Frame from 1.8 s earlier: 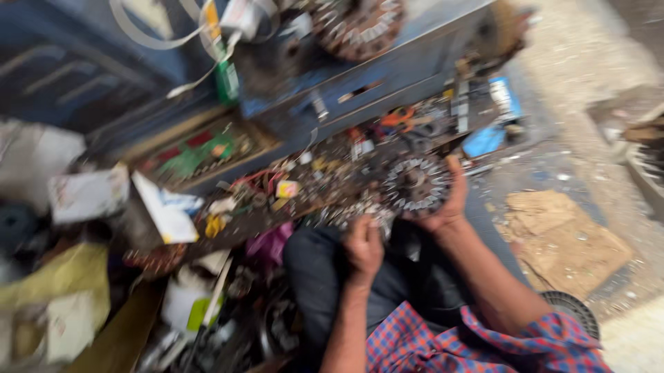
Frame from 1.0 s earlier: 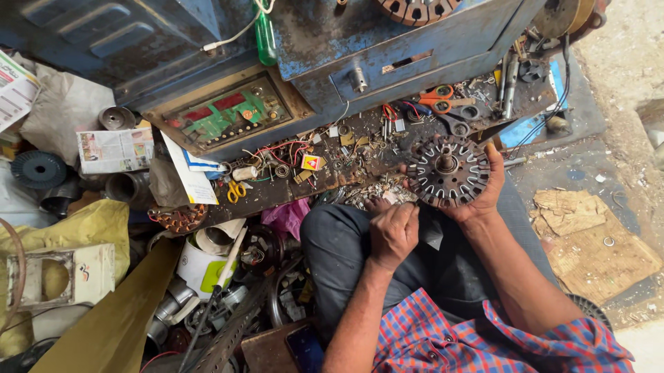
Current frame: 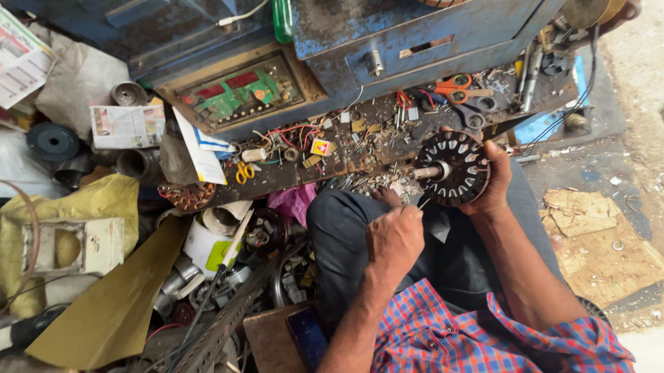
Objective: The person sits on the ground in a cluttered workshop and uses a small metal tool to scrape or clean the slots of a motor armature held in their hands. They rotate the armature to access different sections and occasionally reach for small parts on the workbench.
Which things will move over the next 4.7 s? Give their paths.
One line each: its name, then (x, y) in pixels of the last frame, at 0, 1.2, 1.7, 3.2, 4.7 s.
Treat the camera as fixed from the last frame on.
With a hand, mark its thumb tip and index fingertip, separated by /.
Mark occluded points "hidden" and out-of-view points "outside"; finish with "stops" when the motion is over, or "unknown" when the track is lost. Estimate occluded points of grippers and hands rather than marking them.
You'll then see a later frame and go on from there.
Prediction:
round slotted motor armature: (451, 168) (446, 176) (452, 175) (450, 179) (422, 199)
thin metal scraping blade: (424, 203) (415, 197) (427, 208) (397, 202) (375, 204)
left hand: (420, 212)/(415, 217) (404, 205)/(402, 207) (417, 219)/(415, 221) (392, 213)/(402, 211) (389, 223)/(388, 205)
right hand: (493, 141)/(445, 129) (480, 141)/(435, 143) (493, 142)/(432, 135) (494, 143)/(429, 139) (445, 156)/(390, 169)

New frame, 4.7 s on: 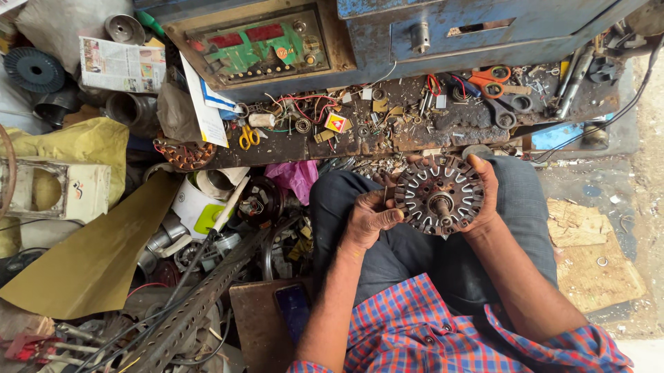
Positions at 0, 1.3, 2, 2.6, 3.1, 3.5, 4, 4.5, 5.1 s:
round slotted motor armature: (440, 196) (444, 195) (552, 176) (521, 165) (520, 165) (518, 165) (515, 162) (515, 164) (511, 166)
left hand: (398, 215)/(399, 196) (385, 204)/(402, 192) (363, 137)/(362, 131) (371, 133)/(367, 129) (364, 124)/(364, 113) (386, 143)/(390, 134) (388, 133)/(386, 128) (391, 140)/(390, 137) (390, 142)/(388, 137)
right hand: (477, 154)/(410, 158) (492, 154)/(425, 153) (585, 144)/(542, 130) (552, 132)/(510, 118) (530, 130)/(503, 113) (531, 130)/(506, 113) (536, 127)/(503, 111) (575, 138)/(502, 122) (570, 137)/(495, 125)

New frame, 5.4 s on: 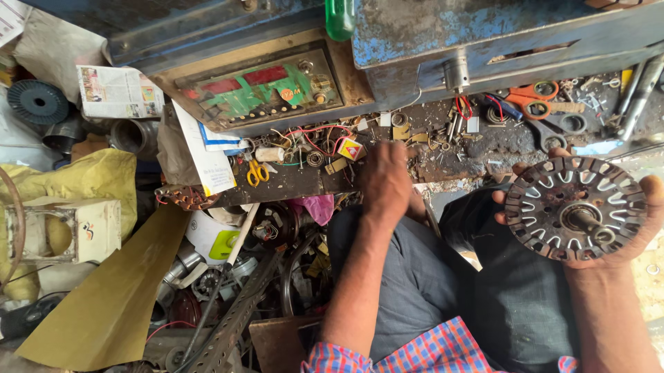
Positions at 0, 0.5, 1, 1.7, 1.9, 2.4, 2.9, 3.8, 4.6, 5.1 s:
left hand: (402, 153)/(401, 150) (409, 166)/(405, 165) (412, 169)/(407, 165) (387, 144)/(383, 129) (392, 144)/(387, 135) (412, 174)/(409, 174) (409, 154)/(406, 141) (403, 143)/(402, 134) (420, 147)/(418, 128) (424, 133)/(418, 126)
right hand: (656, 186)/(553, 152) outside/(551, 155) (643, 193)/(553, 151) (654, 190)/(553, 150) outside/(556, 159) (652, 191)/(549, 154) (655, 183)/(552, 151) (654, 187)/(548, 148) outside/(551, 152) outside/(550, 155)

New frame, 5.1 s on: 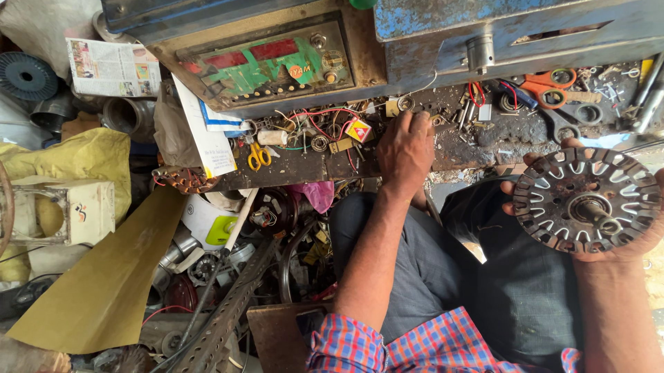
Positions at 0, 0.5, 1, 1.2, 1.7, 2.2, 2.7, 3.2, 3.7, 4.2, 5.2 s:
round slotted motor armature: (585, 200) (580, 202) (596, 204) (602, 206) (604, 201) (594, 201) (596, 200) (598, 198) (596, 200) (598, 200) (604, 199)
thin metal scraping blade: hidden hidden hidden (414, 199) (458, 145) hidden hidden hidden hidden hidden hidden
left hand: (432, 123)/(426, 116) (423, 119)/(410, 94) (394, 136)/(400, 127) (403, 176)/(417, 169) (455, 163)/(453, 154) (463, 141)/(465, 139) (440, 135)/(435, 134) (416, 122)/(413, 115) (414, 120)/(412, 106) (417, 133)/(405, 112) (439, 142)/(439, 143)
right hand: outside/(561, 146) outside/(559, 140) outside/(579, 144) outside/(601, 149) outside/(584, 143) outside/(576, 143) outside/(576, 135) outside/(578, 138) outside/(578, 136) outside/(584, 139) outside/(592, 136)

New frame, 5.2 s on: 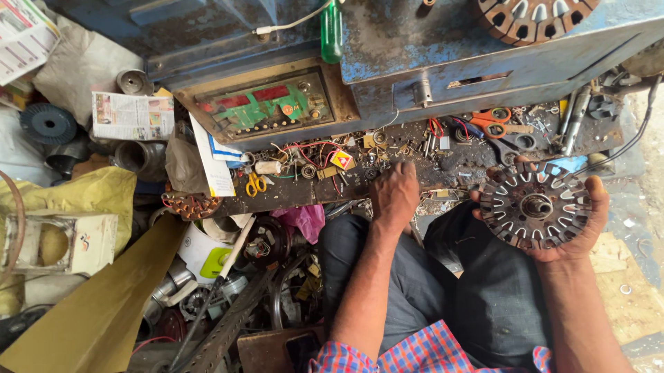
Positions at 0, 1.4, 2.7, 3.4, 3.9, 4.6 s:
left hand: (409, 172)/(409, 172) (389, 168)/(384, 164) (360, 161)/(348, 169) (366, 160)/(363, 155) (372, 160)/(368, 148) (371, 163)/(370, 149)
right hand: (601, 179)/(520, 157) (590, 179)/(512, 157) stops

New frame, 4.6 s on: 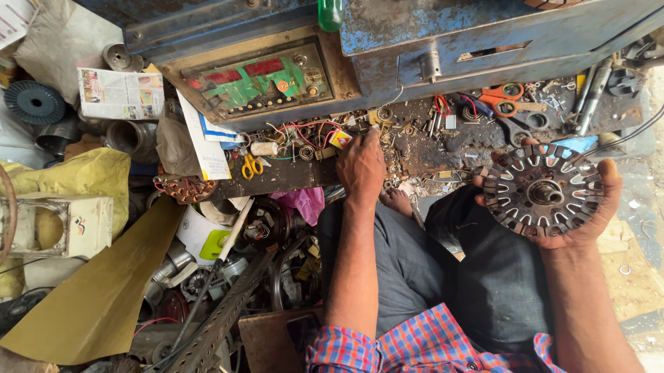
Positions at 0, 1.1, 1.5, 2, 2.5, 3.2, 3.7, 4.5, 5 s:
left hand: (376, 142)/(375, 128) (371, 137)/(370, 128) (376, 143)/(379, 128) (371, 137)/(371, 130) (363, 139)/(363, 129) (367, 139)/(366, 133) (373, 137)/(371, 125) (400, 143)/(395, 140) (399, 145)/(394, 143)

